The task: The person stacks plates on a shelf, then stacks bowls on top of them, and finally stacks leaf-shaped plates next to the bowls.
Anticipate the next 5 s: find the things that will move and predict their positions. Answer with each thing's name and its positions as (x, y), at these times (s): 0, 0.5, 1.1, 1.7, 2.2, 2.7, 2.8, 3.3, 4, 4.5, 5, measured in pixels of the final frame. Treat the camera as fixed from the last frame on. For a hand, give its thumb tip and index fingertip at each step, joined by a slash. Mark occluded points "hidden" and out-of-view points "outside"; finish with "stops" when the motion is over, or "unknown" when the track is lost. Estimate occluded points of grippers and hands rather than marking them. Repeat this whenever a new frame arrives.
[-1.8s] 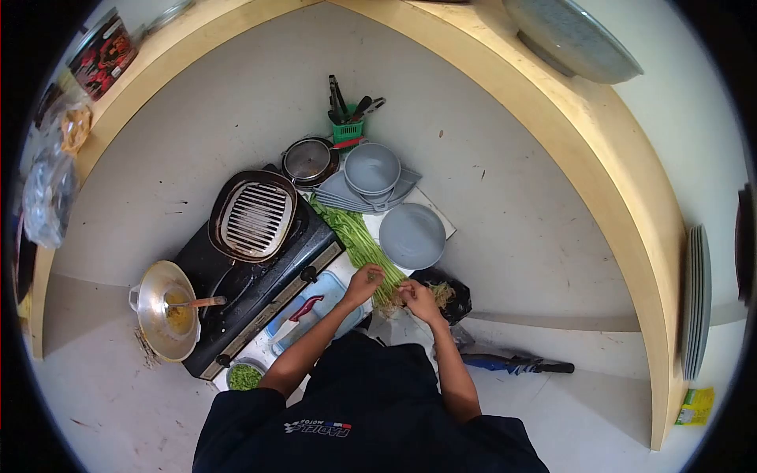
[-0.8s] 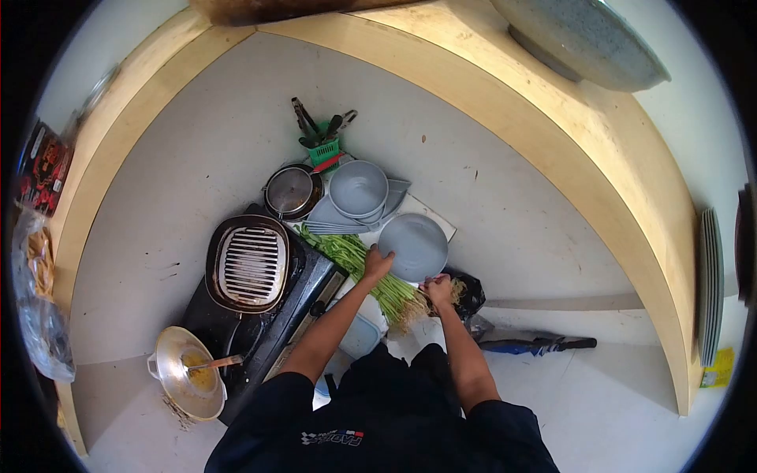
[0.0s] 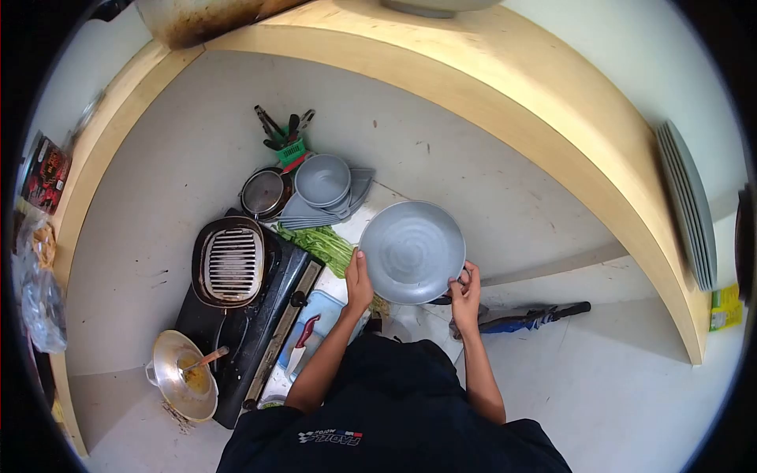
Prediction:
round gray plate: (412, 252) (482, 286) (691, 314) (712, 194) (693, 186) (695, 196) (694, 194) (694, 197) (696, 203) stops
left hand: (360, 252)/(369, 248) (392, 296)/(408, 268) (669, 339)/(666, 300) (724, 177)/(704, 159) (687, 154)/(665, 127) (687, 156)/(664, 126) (689, 161)/(664, 133) (695, 164)/(663, 142) (408, 260)/(417, 257) (298, 258)/(308, 255) (294, 206)/(294, 200)
right hand: (452, 279)/(461, 262) (542, 328)/(552, 302) (700, 379)/(711, 344) (732, 256)/(729, 236) (721, 249)/(714, 242) (724, 267)/(719, 230) (722, 278)/(714, 241) (727, 344)/(728, 309) (511, 342)/(501, 341) (383, 282)/(375, 286) (358, 207)/(353, 208)

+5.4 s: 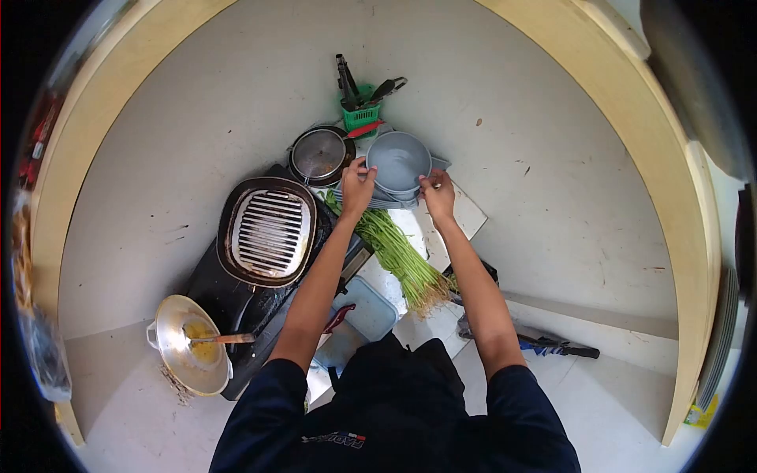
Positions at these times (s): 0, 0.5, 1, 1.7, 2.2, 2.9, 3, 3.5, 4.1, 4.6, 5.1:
gray bowl: (397, 162) (401, 161) (417, 191) (498, 302) (607, 404) hidden hidden hidden hidden hidden hidden
left hand: (372, 171)/(364, 159) (374, 174)/(366, 150) (386, 212)/(371, 177) (436, 344)/(466, 295) (579, 443)/(614, 400) unknown
right hand: (420, 177)/(431, 170) (425, 181)/(436, 161) (445, 210)/(451, 186) (554, 349)/(567, 303) (621, 456)/(650, 423) unknown

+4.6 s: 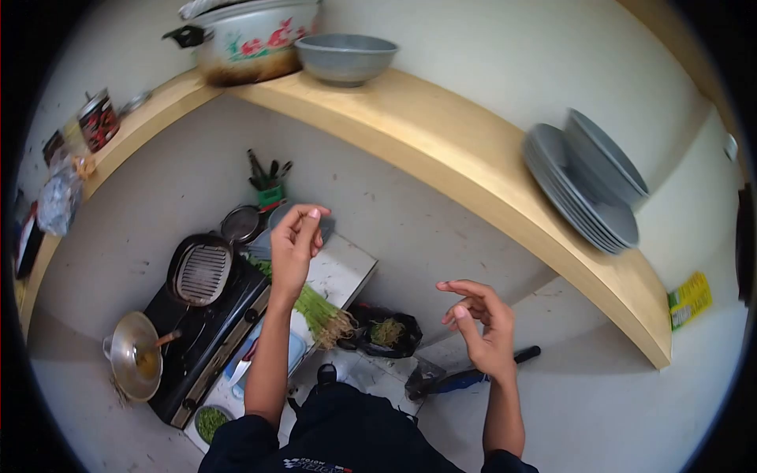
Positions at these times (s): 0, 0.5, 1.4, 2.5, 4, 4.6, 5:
gray bowl: (287, 220) (287, 220) (296, 226) (301, 235) (516, 381) (667, 228) (658, 129)
left hand: (315, 210)/(327, 214) (241, 271)/(248, 273) (273, 230)/(267, 227) (270, 218)/(273, 214) (488, 385)/(517, 340) (711, 201)/(685, 150) (658, 70)/(635, 75)
right hand: (458, 308)/(456, 286) (345, 280)/(341, 278) (300, 231)/(309, 232) (307, 245)/(317, 229) (562, 408)/(553, 374) (722, 281)/(692, 243) (713, 168)/(681, 153)

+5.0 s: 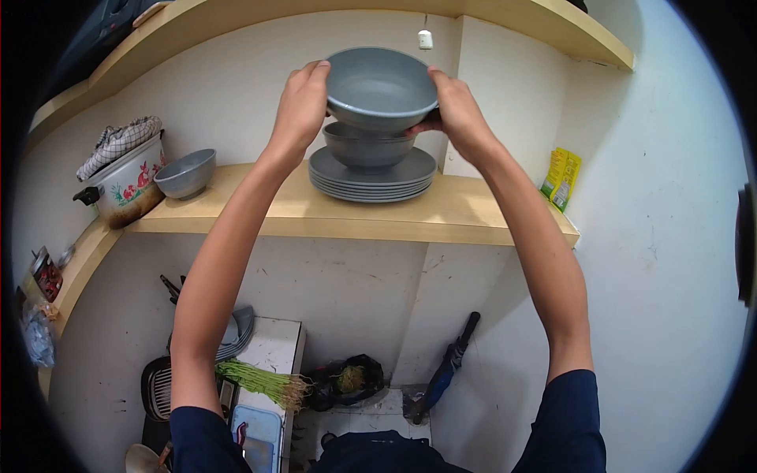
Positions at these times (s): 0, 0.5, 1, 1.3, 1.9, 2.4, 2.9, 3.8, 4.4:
gray bowl: (378, 89) (372, 106) (372, 117) (373, 121) stops
left hand: (322, 63)/(331, 73) (315, 67)/(332, 106) (311, 79)/(332, 123) (310, 86)/(332, 129) (315, 89)/(326, 138) (317, 87)/(325, 141) (272, 88)/(281, 86) (200, 357)/(211, 356) (201, 349)/(204, 349)
right hand: (433, 69)/(412, 86) (422, 96)/(411, 97) (417, 103)/(410, 104) (415, 105)/(407, 109) (417, 96)/(408, 114) (425, 86)/(408, 115) (462, 81)/(441, 93) (264, 350)/(264, 359) (249, 372)/(250, 379)

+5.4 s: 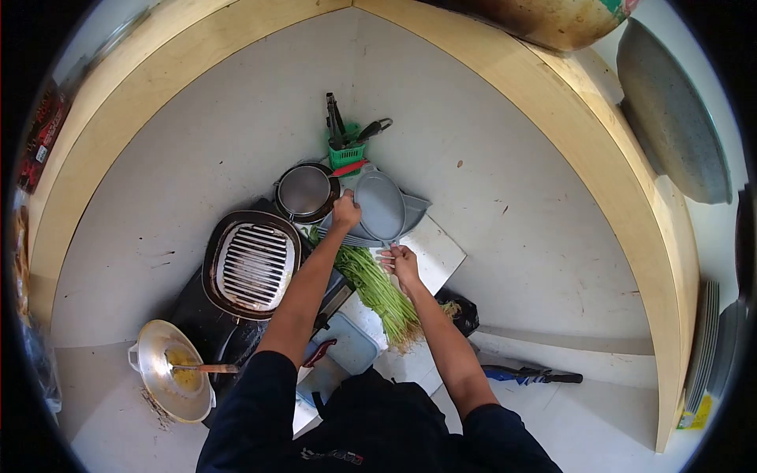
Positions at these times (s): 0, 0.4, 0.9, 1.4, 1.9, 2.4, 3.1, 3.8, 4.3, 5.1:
gray oval dish with handles: (380, 206) (387, 210) (439, 301) (472, 366) (558, 433) (697, 345) (693, 286) (698, 276) stops
left hand: (357, 204)/(352, 195) (365, 205)/(356, 194) (401, 276)/(415, 270) (425, 376)/(442, 354) outside/(532, 459) unknown
right hand: (391, 244)/(388, 249) (399, 256)/(395, 260) (491, 332)/(483, 335) (518, 408)/(536, 383) outside/(628, 444) unknown

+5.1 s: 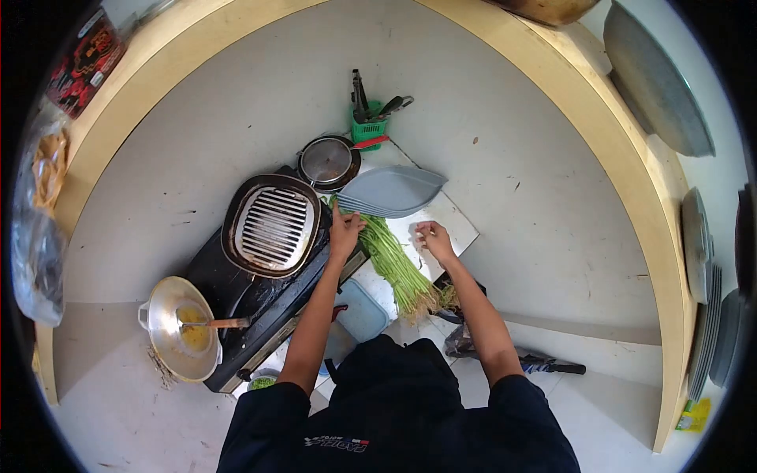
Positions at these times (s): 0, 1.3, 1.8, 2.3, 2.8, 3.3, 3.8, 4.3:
gray leaf-shaped plate: (392, 188) (392, 186) (406, 220) (446, 292) (550, 403) outside hidden (688, 415)
left hand: (358, 213)/(336, 201) (363, 192)/(336, 188) (360, 215)/(346, 206) (398, 286)/(381, 265) (505, 418)/(514, 384) outside/(604, 457) unknown
right hand: (421, 228)/(417, 226) (436, 187)/(450, 183) (458, 230)/(465, 226) (499, 307)/(500, 298) (582, 414)/(590, 397) outside unknown

